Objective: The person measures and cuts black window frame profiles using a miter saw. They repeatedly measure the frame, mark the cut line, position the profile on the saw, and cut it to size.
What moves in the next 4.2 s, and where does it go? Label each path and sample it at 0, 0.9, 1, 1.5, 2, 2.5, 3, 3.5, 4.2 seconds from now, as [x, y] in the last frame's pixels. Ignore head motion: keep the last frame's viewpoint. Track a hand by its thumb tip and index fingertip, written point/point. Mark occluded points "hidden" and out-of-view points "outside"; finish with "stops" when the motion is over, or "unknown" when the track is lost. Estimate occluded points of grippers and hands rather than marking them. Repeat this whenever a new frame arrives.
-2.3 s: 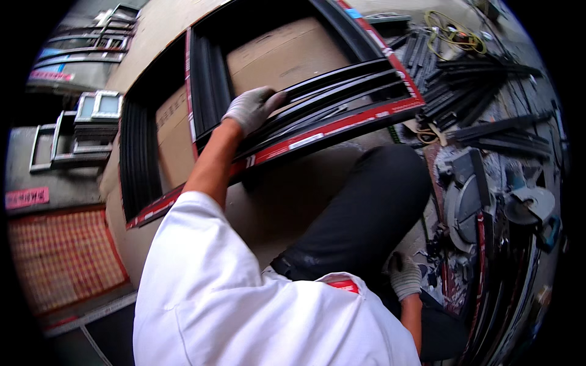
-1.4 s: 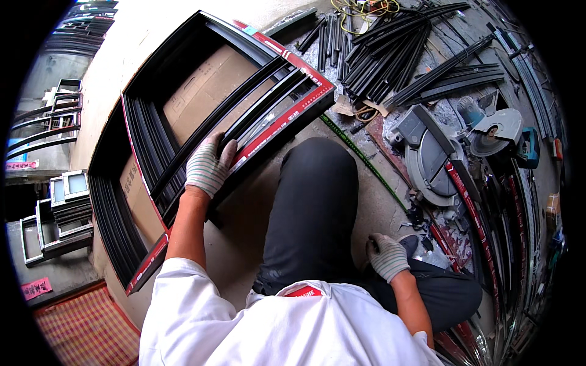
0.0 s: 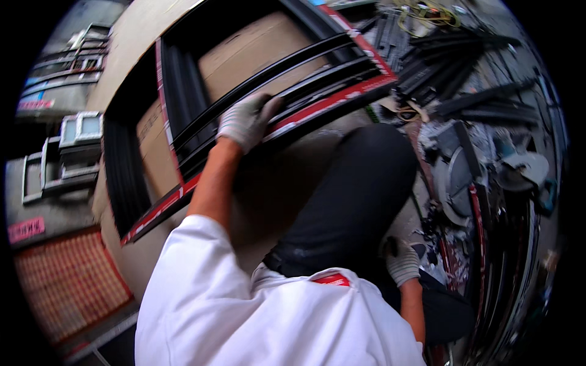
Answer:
black window profile with red film: [278, 104] [286, 90] [290, 96] [293, 97] [283, 102] [299, 100] [303, 100] [234, 46] [261, 100]
left hand: [279, 103]/[276, 103] [273, 99]/[267, 98] [276, 103]/[270, 103] [280, 105]/[274, 104] [314, 96]/[298, 93] [369, 93]/[350, 92] [372, 88]/[353, 84] [183, 19]/[187, 24] [240, 102]/[247, 102]

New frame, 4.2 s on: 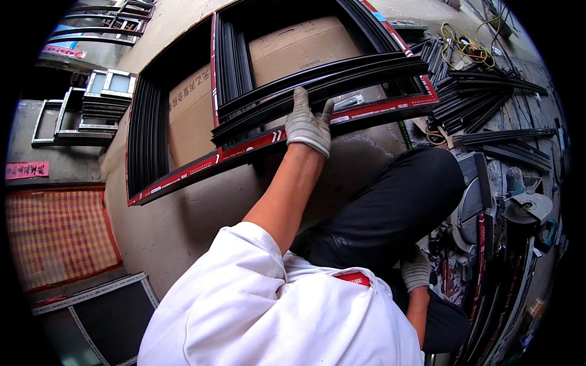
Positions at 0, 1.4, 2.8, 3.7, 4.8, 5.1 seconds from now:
black window profile with red film: [316, 91] [318, 90] [333, 92] stops
left hand: [297, 87]/[300, 90] [275, 97]/[284, 113] [306, 102]/[306, 96] [304, 100]/[303, 94] [306, 100]/[305, 94] [319, 104]/[310, 86]
right hand: [405, 250]/[408, 245] [404, 247]/[404, 243] [396, 251]/[395, 248] [390, 254]/[390, 252] [393, 253]/[393, 252] [394, 252]/[396, 250]

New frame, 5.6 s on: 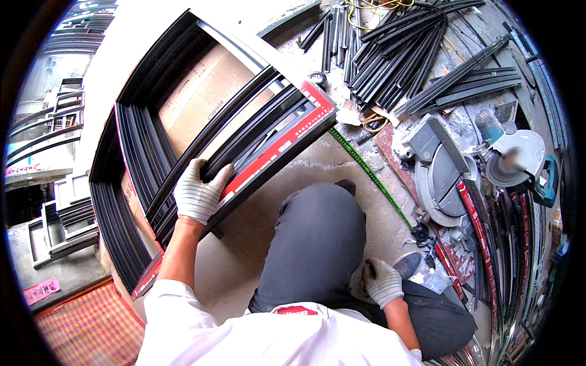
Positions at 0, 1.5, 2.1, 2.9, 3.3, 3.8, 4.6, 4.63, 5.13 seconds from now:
black window profile with red film: [224, 152] [415, 114] [412, 121] [411, 126] [404, 132] [408, 122] [415, 118] stops
left hand: [226, 170]/[207, 164] [423, 131]/[410, 106] [416, 132]/[411, 117] [407, 136]/[411, 112] [389, 135]/[410, 118] [407, 129]/[404, 120] [419, 124]/[413, 115] [420, 124]/[413, 115] [419, 122]/[410, 111]
right hand: [367, 267]/[370, 261] [388, 273]/[391, 271] [403, 265]/[407, 263] [412, 258]/[414, 256] [410, 258]/[413, 256] [408, 258]/[410, 257] [409, 258]/[410, 257] [408, 258]/[410, 257] [412, 258]/[415, 254]

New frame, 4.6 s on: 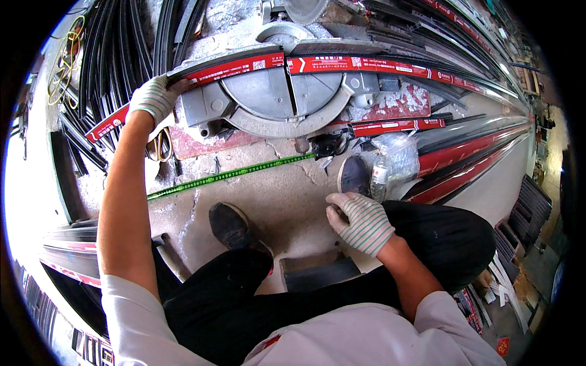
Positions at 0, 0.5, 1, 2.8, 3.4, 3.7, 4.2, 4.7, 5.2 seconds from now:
miter saw with blue handle: [304, 9] [304, 9] [304, 9] [347, 10] [335, 54] [335, 63] stops
right hand: [331, 210]/[334, 200] [335, 204]/[335, 194] [338, 199]/[340, 188] unknown

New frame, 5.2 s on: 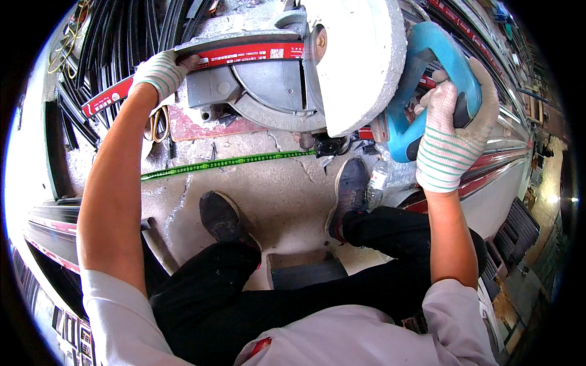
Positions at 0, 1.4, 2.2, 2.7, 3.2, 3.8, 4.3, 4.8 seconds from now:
miter saw with blue handle: [357, 64] [373, 45] [366, 53] [365, 55] [363, 56] [359, 60] [356, 62] [354, 64]
right hand: [444, 77]/[471, 60] [457, 35]/[472, 18] [452, 52]/[478, 34] [448, 56]/[475, 39] [447, 61]/[473, 44] [447, 69]/[472, 52] [443, 76]/[469, 58] [436, 86]/[465, 71]

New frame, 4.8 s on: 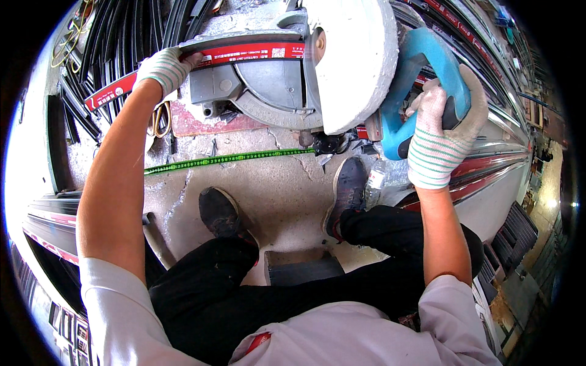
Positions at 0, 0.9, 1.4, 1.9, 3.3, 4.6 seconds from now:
black window profile with red film: [190, 60] [190, 61] [190, 60] [148, 65] [132, 319] [125, 303]
miter saw with blue handle: [352, 63] [343, 70] [364, 57] outside outside outside
left hand: [203, 56]/[184, 58] [201, 56]/[185, 57] [201, 56]/[185, 56] [178, 57]/[155, 59] [134, 315]/[115, 309] [131, 311]/[122, 304]
right hand: [431, 85]/[460, 70] [405, 110]/[438, 95] [448, 58]/[462, 41] unknown

